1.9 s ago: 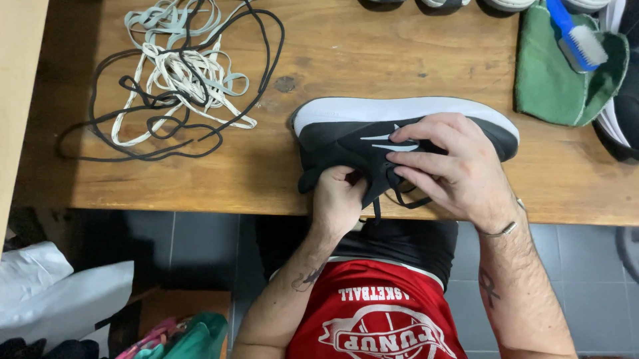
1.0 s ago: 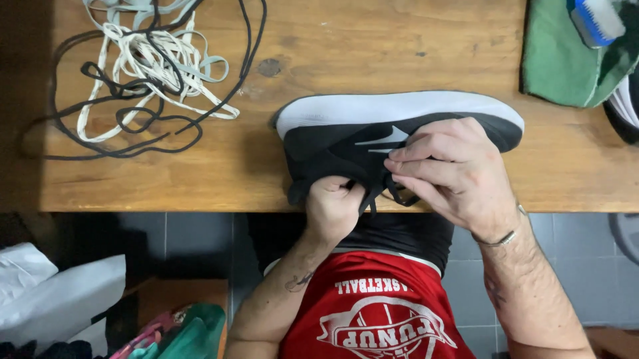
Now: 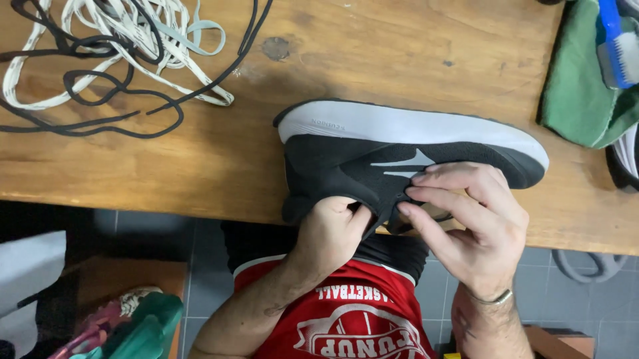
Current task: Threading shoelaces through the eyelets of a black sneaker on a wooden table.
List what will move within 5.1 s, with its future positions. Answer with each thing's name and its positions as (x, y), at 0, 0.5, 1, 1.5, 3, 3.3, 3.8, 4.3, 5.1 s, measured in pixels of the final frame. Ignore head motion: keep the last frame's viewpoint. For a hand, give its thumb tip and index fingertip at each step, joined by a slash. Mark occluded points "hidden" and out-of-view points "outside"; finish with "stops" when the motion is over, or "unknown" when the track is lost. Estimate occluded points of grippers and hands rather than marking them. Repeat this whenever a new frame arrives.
black flat shoelace: (397, 214) (403, 206) (404, 206) (406, 205) (407, 218) (408, 220) stops
left hand: (369, 200)/(367, 214) (364, 208)/(355, 230) (366, 207)/(355, 230) (362, 211)/(351, 236) (365, 204)/(356, 233) (366, 209)/(360, 233) (369, 214)/(368, 228) (365, 207)/(356, 235) (361, 211)/(353, 236)
right hand: (400, 200)/(414, 195) (402, 199)/(414, 192) (405, 199)/(417, 191) (414, 198)/(416, 192) (409, 201)/(406, 193) stops

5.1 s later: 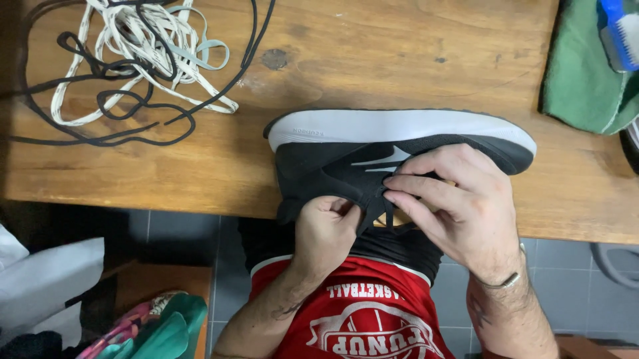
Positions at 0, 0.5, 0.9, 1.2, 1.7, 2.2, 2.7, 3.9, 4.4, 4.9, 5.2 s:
black sneaker with white sole: (389, 155) (389, 154) (389, 154) (390, 155) (393, 155) (386, 154) (384, 154) (419, 147) (409, 161) (403, 143) (409, 140)
black flat shoelace: (389, 209) (389, 208) (390, 209) (391, 209) (393, 211) (387, 212) (379, 212) hidden (410, 61) (395, 117) (392, 116)
left hand: (358, 205)/(350, 229) (360, 199)/(358, 222) (360, 200)/(355, 222) (359, 200)/(356, 219) (360, 199)/(358, 210) (358, 196)/(348, 221) (342, 190)/(342, 213) (402, 58)/(360, 107) (432, 44)/(390, 85) (416, 27)/(409, 16) (380, 45)/(339, 86)
right hand: (388, 192)/(390, 185) (389, 192)/(391, 186) (386, 191)/(390, 184) (392, 193)/(391, 187) (391, 195)/(388, 189) (383, 191)/(386, 186) (379, 190)/(377, 185) unknown

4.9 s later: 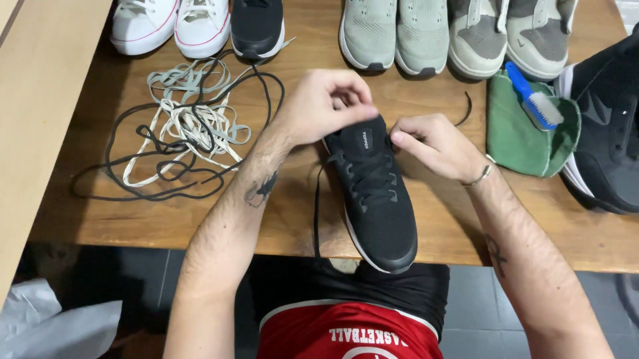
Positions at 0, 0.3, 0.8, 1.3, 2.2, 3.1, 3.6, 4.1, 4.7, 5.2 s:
black flat shoelace: (371, 172) (370, 172) (366, 162) (373, 163) (387, 146) (381, 127) (371, 145) (371, 156) (367, 154) (365, 164)
left hand: (372, 115)/(367, 109) (351, 126)/(328, 152) (344, 143)/(334, 153) (272, 82)/(255, 108) (350, 99)/(371, 85) (343, 108)/(345, 95) (352, 99)/(370, 97) (335, 131)/(331, 110) (340, 120)/(345, 112) (349, 97)/(363, 107)
right hand: (395, 132)/(395, 148) (393, 139)/(396, 157) (397, 142)/(399, 160) (502, 105)/(493, 123) (419, 78)/(428, 58) (412, 111)/(412, 101) (397, 110)/(398, 104) (416, 109)/(416, 97) (391, 118)/(383, 113) (377, 132)/(371, 120)

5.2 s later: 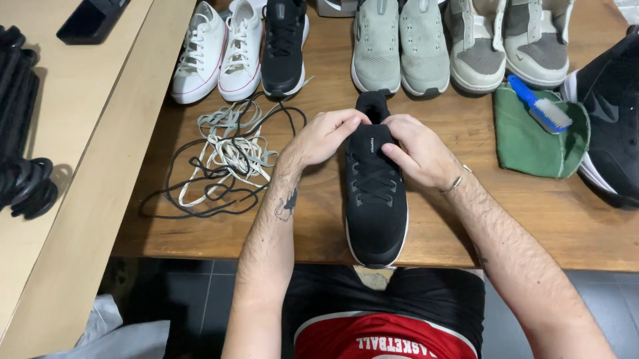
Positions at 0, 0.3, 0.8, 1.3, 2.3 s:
black sneaker with white sole: (374, 182) (373, 182) (375, 183) (382, 169) (335, 61)
left hand: (356, 115)/(370, 123) (364, 127)/(368, 127) (373, 154)/(364, 120) (384, 250)/(377, 204) (352, 124)/(333, 91)
right hand: (382, 142)/(378, 134) (385, 138)/(383, 120) (402, 129)/(393, 111) (425, 109)/(419, 100) (388, 142)/(374, 131)

